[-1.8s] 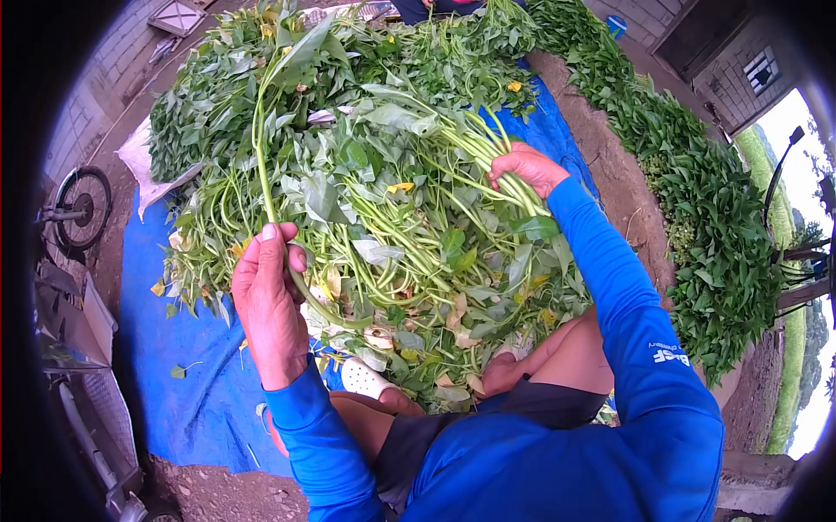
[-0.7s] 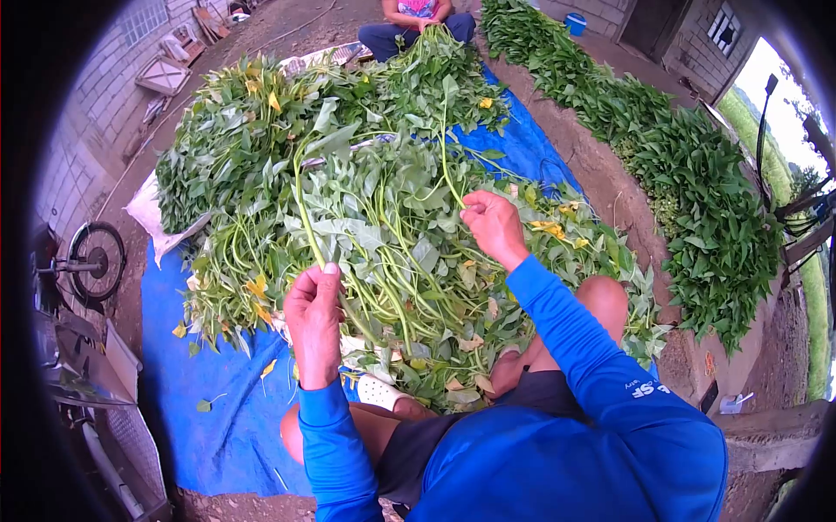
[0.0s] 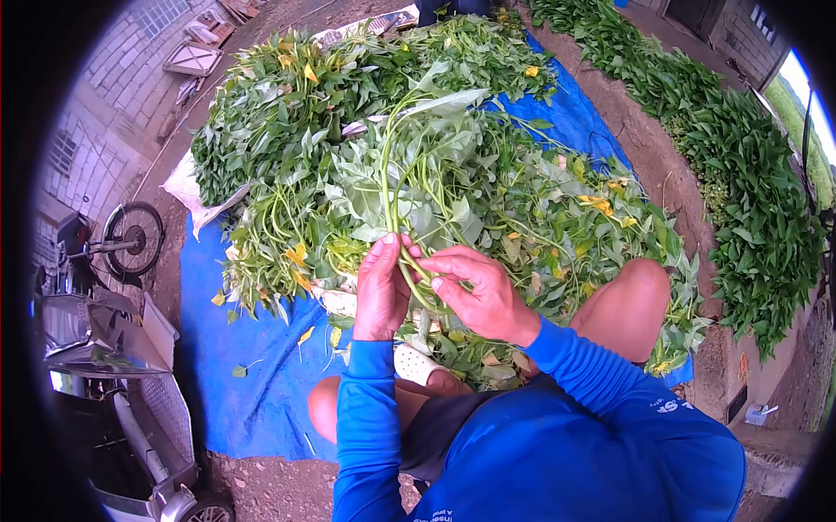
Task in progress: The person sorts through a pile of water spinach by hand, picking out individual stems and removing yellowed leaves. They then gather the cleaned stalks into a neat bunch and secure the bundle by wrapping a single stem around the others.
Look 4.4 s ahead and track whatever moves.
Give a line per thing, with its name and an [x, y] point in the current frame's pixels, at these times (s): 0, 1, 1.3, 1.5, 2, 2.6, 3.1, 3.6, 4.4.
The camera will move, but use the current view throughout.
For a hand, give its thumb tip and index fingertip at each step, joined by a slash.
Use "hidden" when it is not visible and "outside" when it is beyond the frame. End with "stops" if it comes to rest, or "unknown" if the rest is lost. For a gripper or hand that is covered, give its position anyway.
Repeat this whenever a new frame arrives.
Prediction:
bunch of water spinach: [389, 202] [439, 208] [328, 201] [329, 208] [324, 203] [341, 210] [390, 204] [381, 204] [412, 199]
water spinach stem: [396, 209] [448, 205] hidden hidden hidden hidden hidden hidden hidden
water spinach stem: hidden hidden hidden [460, 237] [488, 180] [533, 152] [404, 220] hidden hidden
left hand: [388, 237]/[405, 239] [429, 239]/[447, 252] [318, 231]/[341, 235] [338, 226]/[359, 230] [342, 227]/[358, 235] [365, 230]/[379, 238] [406, 229]/[426, 226] [371, 233]/[391, 245] [395, 224]/[418, 237]
right hand: [441, 277]/[427, 259] [451, 230]/[447, 233] [546, 178]/[551, 161] [473, 256]/[476, 253] [495, 196]/[484, 185] [545, 171]/[537, 167] [438, 276]/[437, 260] [540, 259]/[544, 249] [500, 175]/[493, 155]

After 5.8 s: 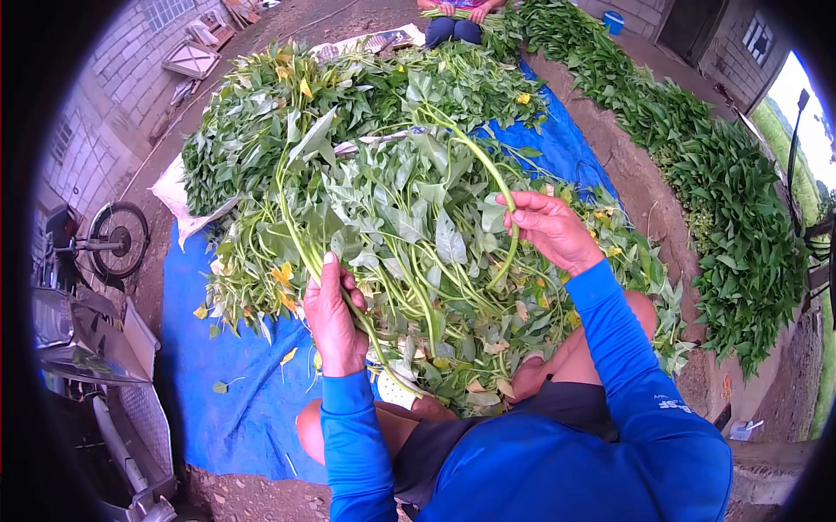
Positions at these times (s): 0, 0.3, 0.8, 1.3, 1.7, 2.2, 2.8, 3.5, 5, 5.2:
bunch of water spinach: [295, 235] [354, 243] [366, 254] [389, 247] [310, 254] [297, 260] [302, 261] [381, 246] [317, 263] [316, 263]
water spinach stem: [494, 170] [377, 236] [370, 276] [393, 267] hidden hidden hidden hidden hidden hidden
water spinach stem: hidden hidden hidden hidden hidden [461, 279] [507, 209] [401, 252] hidden hidden
left hand: [327, 256]/[337, 275] [375, 259]/[393, 258] [358, 261]/[378, 274] [382, 257]/[400, 272] [316, 261]/[325, 281] [310, 258]/[320, 277] [315, 260]/[325, 282] [402, 268]/[416, 272] [313, 255]/[322, 270] [315, 256]/[323, 273]
right hand: [517, 214]/[498, 201] [445, 316]/[430, 294] [479, 235]/[465, 232] [436, 252]/[430, 244] [455, 235]/[455, 236] [469, 267]/[474, 264] [512, 221]/[491, 199] [434, 291]/[424, 283] [527, 309]/[525, 305] [548, 285]/[544, 273]

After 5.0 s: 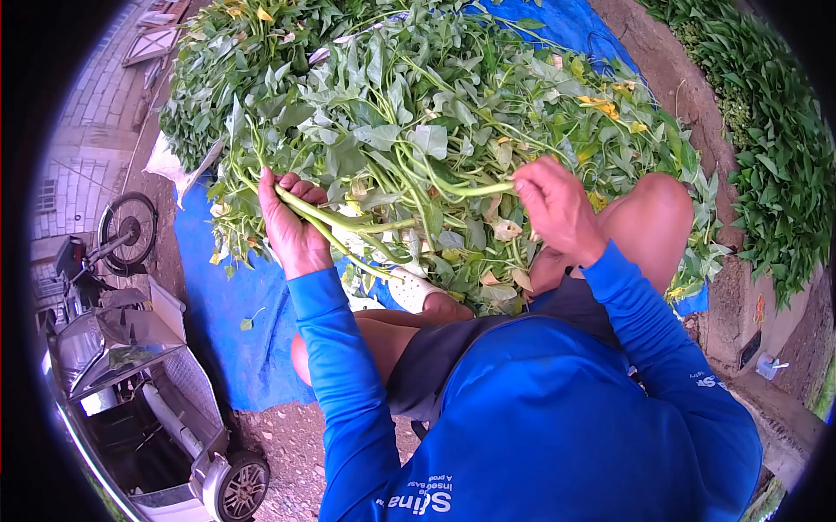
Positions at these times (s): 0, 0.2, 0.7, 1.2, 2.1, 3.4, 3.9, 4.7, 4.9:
bunch of water spinach: [268, 176] [262, 177] [262, 170] [242, 172] [350, 130] [393, 160] [422, 155] [259, 236] [284, 224]
water spinach stem: hidden hidden [428, 134] [457, 60] [369, 134] hidden hidden hidden hidden
water spinach stem: hidden hidden hidden hidden hidden hidden hidden [398, 160] [398, 121]
left hand: [261, 170]/[276, 182] [260, 171]/[272, 185] [274, 164]/[284, 180] [264, 169]/[274, 184] [384, 166]/[390, 161] [422, 201]/[415, 210] [450, 207]/[445, 223] [299, 244]/[313, 255] [321, 235]/[331, 245]
right hand: [524, 187]/[521, 182] [546, 155]/[540, 141] [443, 145]/[444, 145] [468, 78]/[470, 76] [394, 173]/[384, 149] [524, 118]/[512, 95] [427, 140]/[418, 145] [405, 174]/[413, 164] [412, 143]/[412, 135]

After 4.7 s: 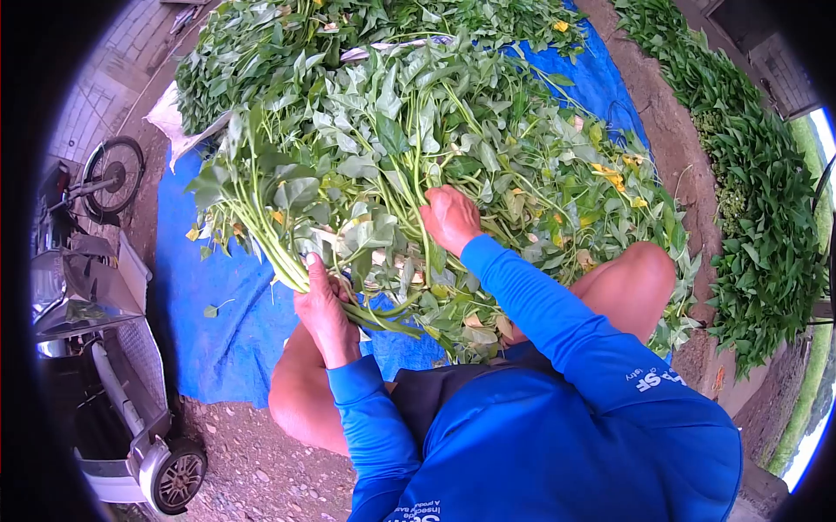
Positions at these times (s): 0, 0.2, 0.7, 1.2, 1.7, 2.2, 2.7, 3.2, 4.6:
bunch of water spinach: [268, 235] [296, 228] [340, 216] [376, 233] [317, 252] [282, 254] [249, 275] [239, 291] [258, 263]
water spinach stem: [421, 189] [434, 152] [482, 108] [412, 261] [383, 271] hidden hidden hidden hidden
left hand: [311, 255]/[322, 270] [334, 251]/[342, 263] [374, 223]/[384, 241] [406, 232]/[416, 241] [342, 238]/[357, 247] [303, 249]/[319, 254] [251, 289]/[269, 305] [252, 291]/[277, 296] [303, 270]/[304, 263]
right hand: [425, 206]/[434, 197] [443, 178]/[443, 170] [521, 161]/[503, 134] [443, 287]/[436, 280] [462, 289]/[458, 281] [510, 300]/[509, 284] [436, 280]/[435, 278] [445, 273]/[438, 278] [485, 185]/[472, 169]

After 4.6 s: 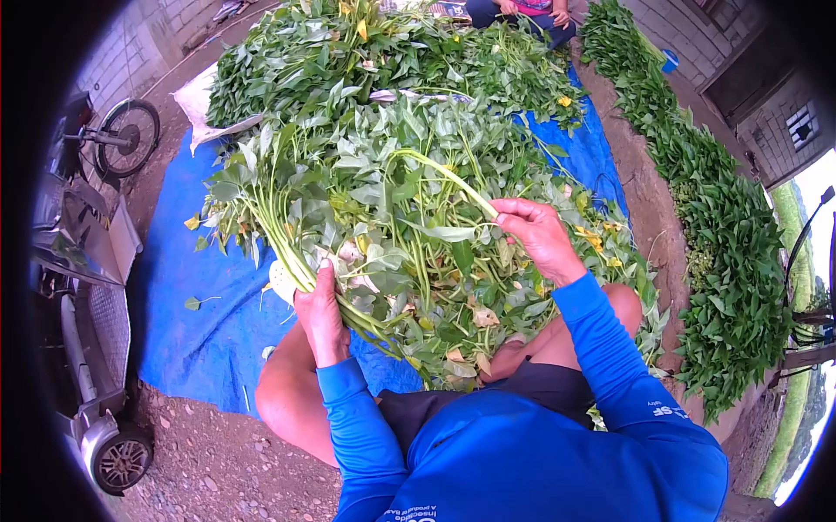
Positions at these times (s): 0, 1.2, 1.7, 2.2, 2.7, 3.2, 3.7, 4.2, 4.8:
bunch of water spinach: [285, 248] [317, 264] [291, 258] [313, 251] [382, 251] [378, 261] [374, 257] [380, 258] [344, 246]
water spinach stem: hidden hidden [422, 222] [447, 192] [409, 249] [413, 262] [449, 214] [392, 258] hidden
left hand: [327, 264]/[326, 260] [349, 270]/[344, 271] [324, 266]/[321, 271] [351, 264]/[345, 266] [407, 256]/[409, 262] [409, 266]/[406, 268] [410, 265]/[403, 271] [399, 266]/[406, 267] [378, 272]/[377, 273]
right hand: [499, 218]/[489, 205] [435, 268]/[432, 263] [418, 259]/[422, 259] [467, 229]/[466, 215] [434, 279]/[434, 267] [431, 294]/[426, 282] [481, 264]/[478, 240] [418, 293]/[420, 286] [511, 207]/[508, 205]

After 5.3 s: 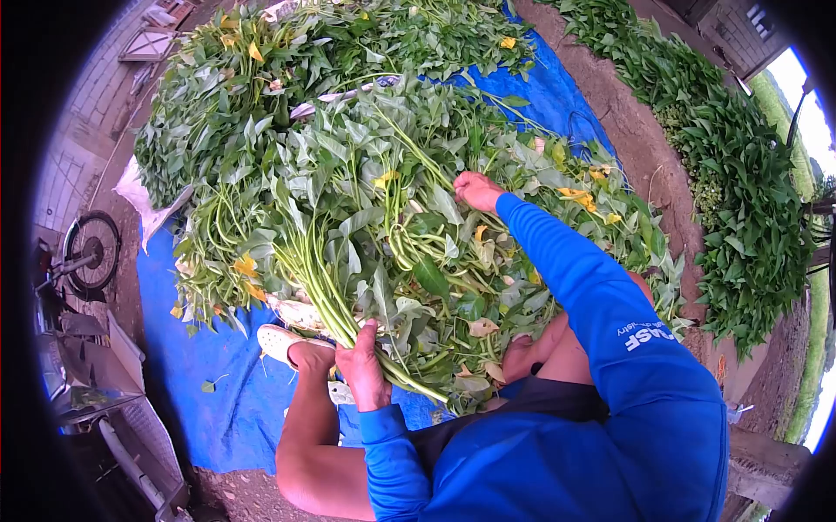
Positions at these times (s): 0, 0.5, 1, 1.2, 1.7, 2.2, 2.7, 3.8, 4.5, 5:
bunch of water spinach: [327, 298] [334, 307] [339, 314] [341, 314] [356, 300] [355, 319] [335, 327] [315, 331] [307, 350] [263, 357]
water spinach stem: [434, 167] [472, 175] [498, 184] [471, 214] [391, 284] hidden hidden hidden hidden hidden
left hand: [372, 326]/[362, 319] [375, 331]/[367, 323] [384, 337]/[377, 327] [388, 336]/[378, 327] [396, 317]/[394, 310] [384, 322]/[387, 329] [364, 332]/[369, 337] [347, 332]/[353, 334] [339, 337]/[345, 342] [302, 351]/[300, 352]
right hand: [455, 190]/[450, 185] [471, 180]/[461, 172] [505, 189]/[495, 171] [479, 239]/[467, 213] [418, 309]/[413, 282] [433, 311]/[426, 286] [458, 392]/[462, 384] [492, 353]/[491, 349] [461, 392]/[466, 387] [425, 280]/[425, 275]

